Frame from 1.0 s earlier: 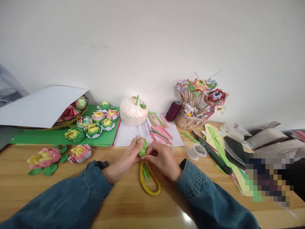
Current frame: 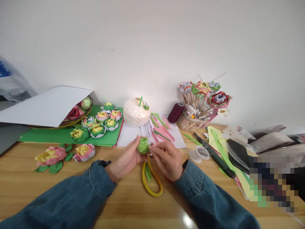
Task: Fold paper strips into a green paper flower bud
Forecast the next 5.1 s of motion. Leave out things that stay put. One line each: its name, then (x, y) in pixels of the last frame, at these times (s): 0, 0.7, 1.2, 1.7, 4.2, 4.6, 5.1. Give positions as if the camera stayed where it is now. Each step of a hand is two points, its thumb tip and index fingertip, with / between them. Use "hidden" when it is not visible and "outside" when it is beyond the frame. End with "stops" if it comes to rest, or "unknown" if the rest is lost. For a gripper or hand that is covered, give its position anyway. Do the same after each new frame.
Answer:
green and white paper flower bud: (144, 146) (146, 145) (146, 146) (147, 148) stops
left hand: (142, 136)/(150, 141) (143, 137)/(150, 137) (145, 138)/(150, 138) (149, 141)/(150, 139) (150, 143)/(151, 145) (150, 144)/(151, 148) (148, 142)/(150, 147)
right hand: (154, 153)/(148, 149) (149, 152)/(148, 154) (153, 152)/(152, 152) (152, 153)/(152, 153) (150, 156)/(149, 157) stops

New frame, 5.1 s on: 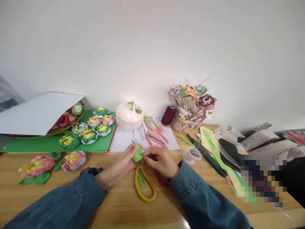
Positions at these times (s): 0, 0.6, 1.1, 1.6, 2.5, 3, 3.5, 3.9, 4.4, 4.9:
left hand: (139, 145)/(141, 151) (138, 145)/(140, 149) (139, 145)/(141, 150) (139, 146)/(141, 151) (138, 146)/(140, 150) (139, 146)/(140, 150) (134, 140)/(141, 142) (135, 142)/(141, 142) (140, 146)/(142, 143) (140, 147)/(142, 145)
right hand: (144, 158)/(142, 160) (143, 156)/(139, 158) (144, 155)/(143, 159) (142, 159)/(143, 160) (143, 158)/(142, 161) (143, 158)/(143, 160) (147, 154)/(141, 151) (147, 155)/(141, 152) (143, 156)/(141, 158) (146, 155)/(142, 157)

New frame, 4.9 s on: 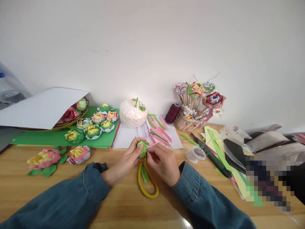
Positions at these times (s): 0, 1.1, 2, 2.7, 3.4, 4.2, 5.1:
left hand: (144, 144)/(146, 142) (144, 144)/(145, 142) (144, 146)/(145, 144) (142, 144)/(145, 143) (141, 145)/(146, 144) (141, 141)/(144, 141) (137, 139)/(146, 146)

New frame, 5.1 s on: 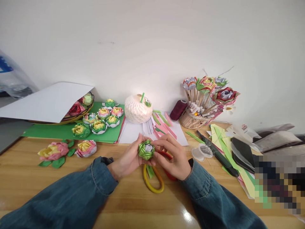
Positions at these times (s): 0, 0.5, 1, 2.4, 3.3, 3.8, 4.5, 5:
green and white paper flower bud: (146, 150) (146, 149) (148, 151) (148, 143) (150, 145) (149, 143) (151, 143) (150, 151)
left hand: (144, 135)/(152, 142) (142, 133)/(153, 141) (142, 134)/(156, 139) (146, 140)/(151, 135) (150, 144)/(154, 138) (149, 144)/(150, 135) (146, 139)/(153, 134) (147, 137)/(156, 142)
right hand: (156, 153)/(151, 144) (160, 154)/(159, 153) (157, 152)/(154, 151) (156, 144)/(154, 145) (156, 145)/(156, 148) (157, 145)/(153, 144) (163, 139)/(161, 141) (156, 151)/(155, 151)

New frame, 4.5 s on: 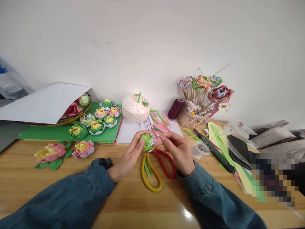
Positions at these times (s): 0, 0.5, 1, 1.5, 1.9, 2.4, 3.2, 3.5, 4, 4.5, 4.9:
green and white paper flower bud: (148, 142) (147, 150) (147, 150) (148, 144) (147, 143) (149, 143) (148, 144) (149, 144) (146, 141) (147, 146) (147, 145)
left hand: (143, 138)/(150, 134) (144, 136)/(154, 141) (143, 137)/(154, 141) (144, 139)/(152, 135) (146, 144)/(151, 132) (146, 146)/(152, 134) (146, 146)/(151, 134) (147, 147)/(152, 134) (142, 137)/(149, 130) (142, 134)/(151, 137) (142, 135)/(150, 138)
right hand: (160, 138)/(158, 140) (153, 150)/(152, 150) (156, 149)/(152, 151) (155, 142)/(156, 145) (155, 141)/(153, 145) (156, 142)/(153, 145) (155, 143)/(154, 146) (155, 143)/(155, 148) (164, 135)/(161, 137) (157, 147)/(155, 147) (156, 148)/(153, 148)

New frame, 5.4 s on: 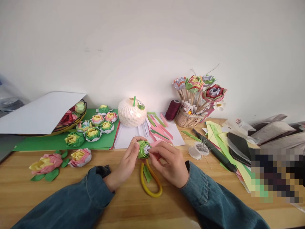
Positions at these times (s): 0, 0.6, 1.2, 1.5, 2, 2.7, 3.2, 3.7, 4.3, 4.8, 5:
left hand: (138, 142)/(146, 141) (139, 141)/(145, 142) (138, 138)/(146, 141) (139, 139)/(146, 141) (139, 140)/(147, 141) (139, 141)/(147, 144) (142, 142)/(149, 147) stops
right hand: (152, 153)/(147, 154) (149, 152)/(146, 154) (153, 148)/(150, 147) (152, 149)/(149, 147) (152, 151)/(150, 149) (150, 155)/(149, 157) (152, 152)/(151, 154) (148, 153)/(149, 157) (147, 157)/(149, 158) (148, 153)/(148, 158) (148, 155)/(148, 158)

